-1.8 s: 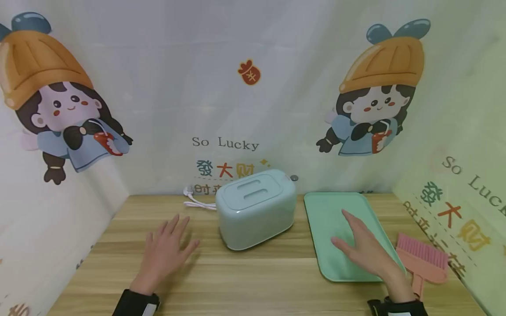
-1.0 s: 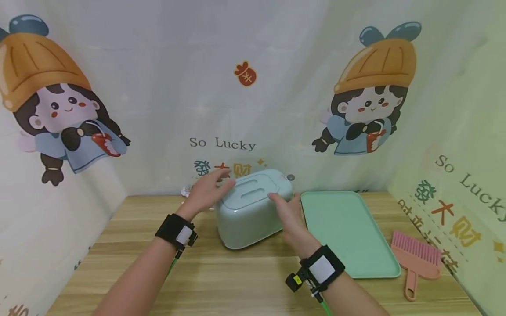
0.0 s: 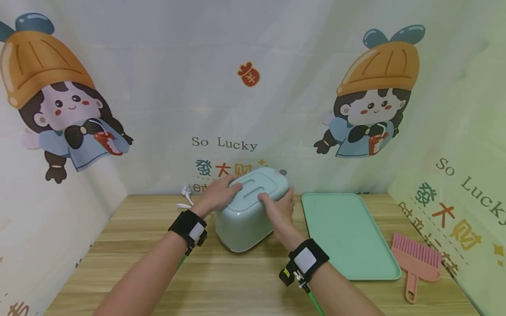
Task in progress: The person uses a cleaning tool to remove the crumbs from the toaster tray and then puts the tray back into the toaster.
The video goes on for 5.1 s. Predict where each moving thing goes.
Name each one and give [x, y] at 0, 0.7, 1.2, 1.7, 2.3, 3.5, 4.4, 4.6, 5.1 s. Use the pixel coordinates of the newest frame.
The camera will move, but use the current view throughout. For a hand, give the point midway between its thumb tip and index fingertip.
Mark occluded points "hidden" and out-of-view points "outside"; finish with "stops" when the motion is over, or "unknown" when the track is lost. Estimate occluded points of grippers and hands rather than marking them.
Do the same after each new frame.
left hand: [236, 179] [228, 190] [227, 196] [229, 193] [228, 187] [253, 200] stops
right hand: [270, 187] [263, 183] [258, 180] [259, 175] [257, 173] [265, 241] [252, 239] stops

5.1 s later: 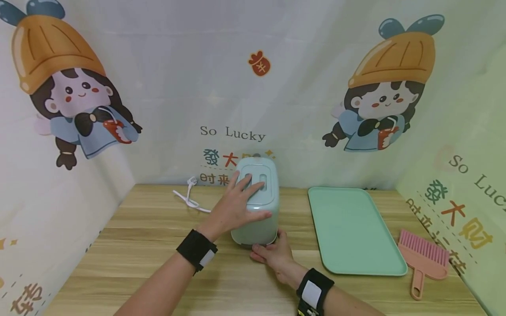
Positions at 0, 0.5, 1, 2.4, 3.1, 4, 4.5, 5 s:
metal crumb tray: hidden [254, 246] [253, 250] [252, 254] [252, 258] [252, 263] [253, 266] [253, 268]
right hand: [257, 231] [256, 232] [256, 238] [253, 248] [252, 252] [253, 257] [254, 262] [254, 267]

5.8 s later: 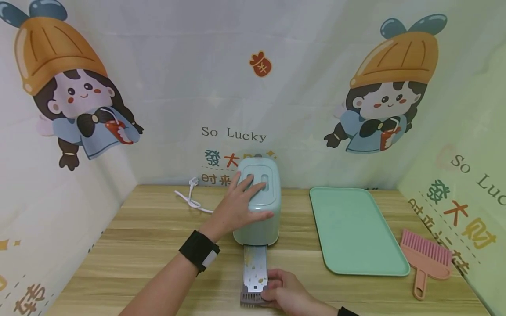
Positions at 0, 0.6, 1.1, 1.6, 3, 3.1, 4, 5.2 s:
metal crumb tray: [255, 273] [254, 276] [258, 280] [272, 282] [302, 222] [304, 221] [306, 218] [302, 220]
right hand: [256, 276] [255, 284] [260, 291] [272, 292] [295, 230] [296, 229] [296, 226] [326, 248]

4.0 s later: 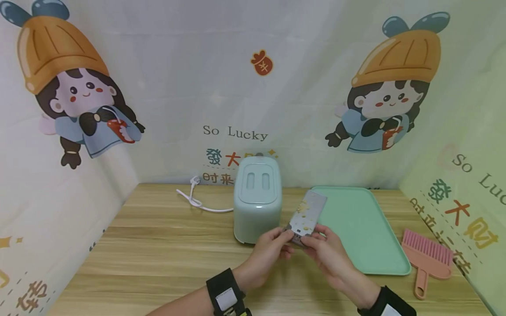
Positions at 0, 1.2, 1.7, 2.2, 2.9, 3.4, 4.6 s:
green plastic tray: [358, 229] [358, 229] [357, 229] [341, 237] [331, 244] stops
right hand: [297, 225] [327, 247] [331, 263] [317, 276] [302, 284] [303, 281] [409, 273]

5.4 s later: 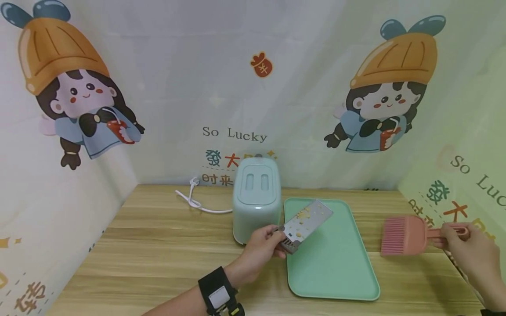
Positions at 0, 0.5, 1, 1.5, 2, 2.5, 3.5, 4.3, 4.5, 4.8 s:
metal crumb tray: [305, 225] [308, 231] [299, 242] [301, 245] [314, 247] [309, 246] [307, 245] [313, 245] [313, 245] [309, 243]
pink hand brush: [414, 236] [382, 208] [331, 218] [319, 228] [317, 228] [328, 226] [335, 229] [319, 228] [317, 230] [328, 227]
right hand: [425, 222] [399, 186] [342, 190] [329, 202] [327, 202] [336, 201] [341, 204] [331, 201] [327, 202] [336, 201]

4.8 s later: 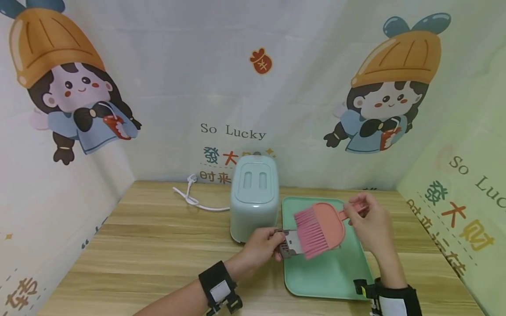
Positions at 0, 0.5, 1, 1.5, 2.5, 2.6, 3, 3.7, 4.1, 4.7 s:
pink hand brush: [327, 226] [333, 218] [321, 220] [329, 213] [317, 214] [314, 216] [330, 223] [324, 229] [341, 228] [331, 225]
right hand: [335, 200] [345, 196] [333, 198] [343, 195] [330, 197] [327, 198] [338, 199] [333, 202] [349, 202] [341, 199]

